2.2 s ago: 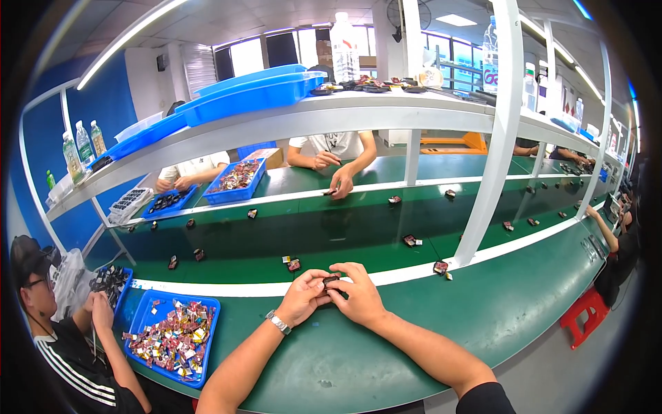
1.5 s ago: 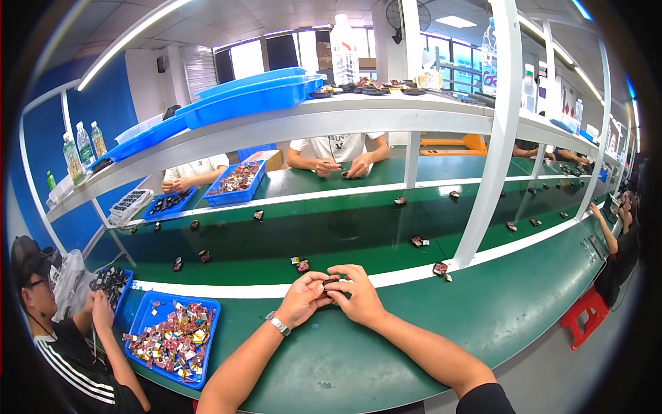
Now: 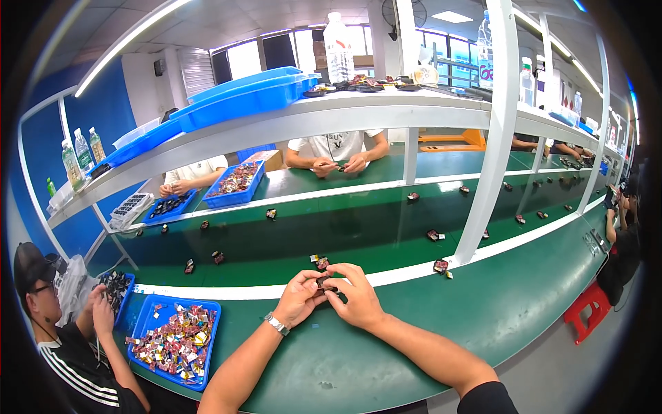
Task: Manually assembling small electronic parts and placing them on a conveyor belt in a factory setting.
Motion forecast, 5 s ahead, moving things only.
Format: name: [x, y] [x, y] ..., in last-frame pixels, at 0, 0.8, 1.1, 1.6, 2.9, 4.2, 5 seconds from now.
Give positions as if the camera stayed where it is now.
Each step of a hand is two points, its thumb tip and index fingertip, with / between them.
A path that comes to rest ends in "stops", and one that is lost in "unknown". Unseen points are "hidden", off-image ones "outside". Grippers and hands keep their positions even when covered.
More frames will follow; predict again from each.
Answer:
small black electronic module with red circuit board: [325, 284] [324, 284] [324, 285] [330, 286] [354, 258] stops
small black electronic module with red circuit board: [321, 263] [321, 263] [321, 263] [321, 263] [311, 297] [313, 298] [318, 295]
left hand: [316, 283]/[319, 276] [323, 285]/[325, 276] [323, 285]/[325, 276] [325, 286]/[325, 279] [321, 289]/[329, 280] [325, 296]/[331, 284] [325, 296]/[331, 286]
right hand: [331, 293]/[327, 283] [334, 291]/[331, 282] [332, 289]/[331, 283] [330, 288]/[330, 279] [338, 296]/[329, 282] [339, 303]/[333, 296] [333, 302]/[332, 297]

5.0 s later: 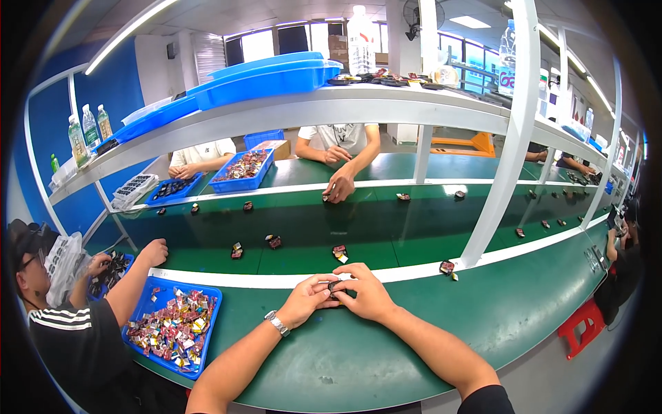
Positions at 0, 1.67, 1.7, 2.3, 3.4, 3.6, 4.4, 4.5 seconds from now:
small black electronic module with red circuit board: [340, 254] [340, 254] [340, 254] [340, 254] [340, 254] [340, 254] [338, 279] [337, 280]
small black electronic module with red circuit board: [335, 287] [334, 284] [334, 284] [331, 286] [352, 257] [355, 250] stops
left hand: [330, 289]/[336, 279] [327, 285]/[332, 274] [327, 285]/[333, 274] [328, 286]/[333, 275] [323, 277]/[323, 263] [323, 279]/[325, 268] [328, 282]/[333, 268] [330, 283]/[335, 269]
right hand: [338, 295]/[337, 290] [338, 291]/[334, 283] [339, 290]/[335, 282] [338, 289]/[336, 284] [346, 259]/[350, 253] [350, 257]/[359, 247] [336, 287]/[344, 268] [337, 288]/[343, 267]

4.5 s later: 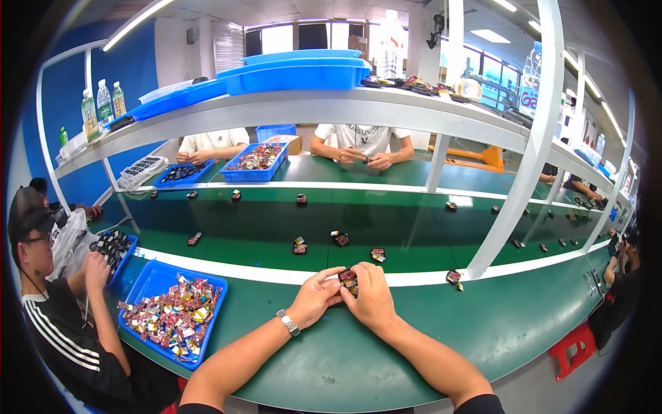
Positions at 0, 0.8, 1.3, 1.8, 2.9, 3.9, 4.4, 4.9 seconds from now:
small black electronic module with red circuit board: [349, 279] [477, 249] stops
small black electronic module with red circuit board: [340, 238] [340, 238] [323, 260] [342, 290] [356, 285] [363, 281] [358, 281] [351, 282]
left hand: [339, 283]/[345, 269] [336, 280]/[339, 272] [312, 266]/[319, 268] [333, 283]/[342, 277] [336, 286]/[341, 277] [332, 283]/[337, 274] stops
right hand: [346, 288]/[354, 268] [382, 233]/[396, 221] [342, 269]/[348, 243] [347, 303]/[338, 293] [344, 292]/[343, 287] [342, 292]/[340, 284] stops

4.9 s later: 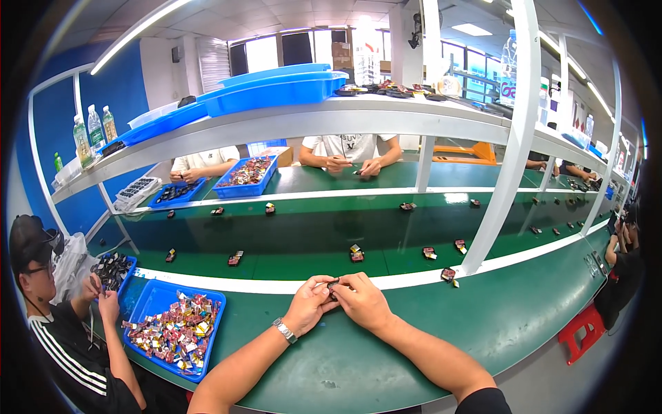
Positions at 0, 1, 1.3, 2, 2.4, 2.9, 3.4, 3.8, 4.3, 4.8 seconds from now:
small black electronic module with red circuit board: [333, 287] [319, 255] [321, 256] [329, 259] stops
small black electronic module with red circuit board: [356, 254] [356, 254] [378, 252] [331, 295] [330, 297] [334, 296] [337, 298] [336, 296] stops
left hand: [329, 288]/[331, 280] [310, 251]/[310, 247] [310, 253]/[310, 246] [328, 297]/[336, 285] [328, 297]/[333, 286] [329, 298]/[336, 285] [332, 303]/[338, 288] [331, 299]/[336, 288] stops
right hand: [340, 295]/[337, 287] [369, 265]/[384, 253] [367, 262]/[380, 250] [337, 299]/[336, 286] [343, 302]/[338, 296] [343, 305]/[341, 300] [341, 305]/[341, 302] [338, 304]/[336, 299] [338, 304]/[334, 299] [337, 302]/[332, 295]

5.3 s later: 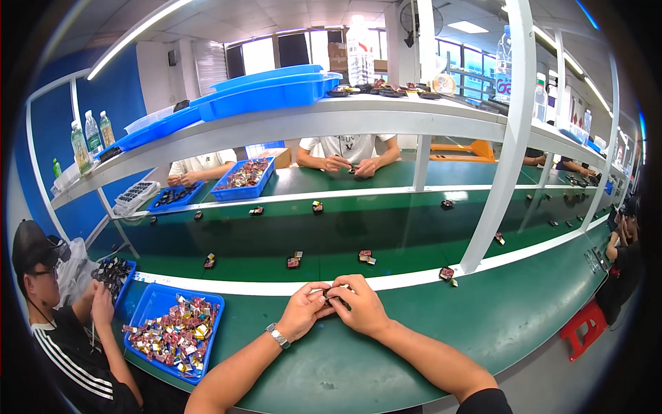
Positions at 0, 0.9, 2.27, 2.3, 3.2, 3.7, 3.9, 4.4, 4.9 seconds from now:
small black electronic module with red circuit board: [330, 295] [328, 296] [355, 259] stops
small black electronic module with red circuit board: [294, 261] [294, 261] [294, 261] [311, 261] [321, 305] [319, 305] [321, 304] [323, 304] [325, 300]
left hand: [325, 296]/[329, 287] [325, 296]/[328, 287] [310, 285]/[311, 278] [310, 285]/[310, 278] [319, 296]/[329, 289] [323, 297]/[330, 289] [323, 297]/[331, 289] [325, 302]/[330, 289] [322, 297]/[328, 288]
right hand: [336, 302]/[332, 294] [335, 301]/[333, 295] [316, 266]/[334, 253] [314, 266]/[332, 253] [334, 310]/[321, 291] [334, 307]/[332, 300] stops

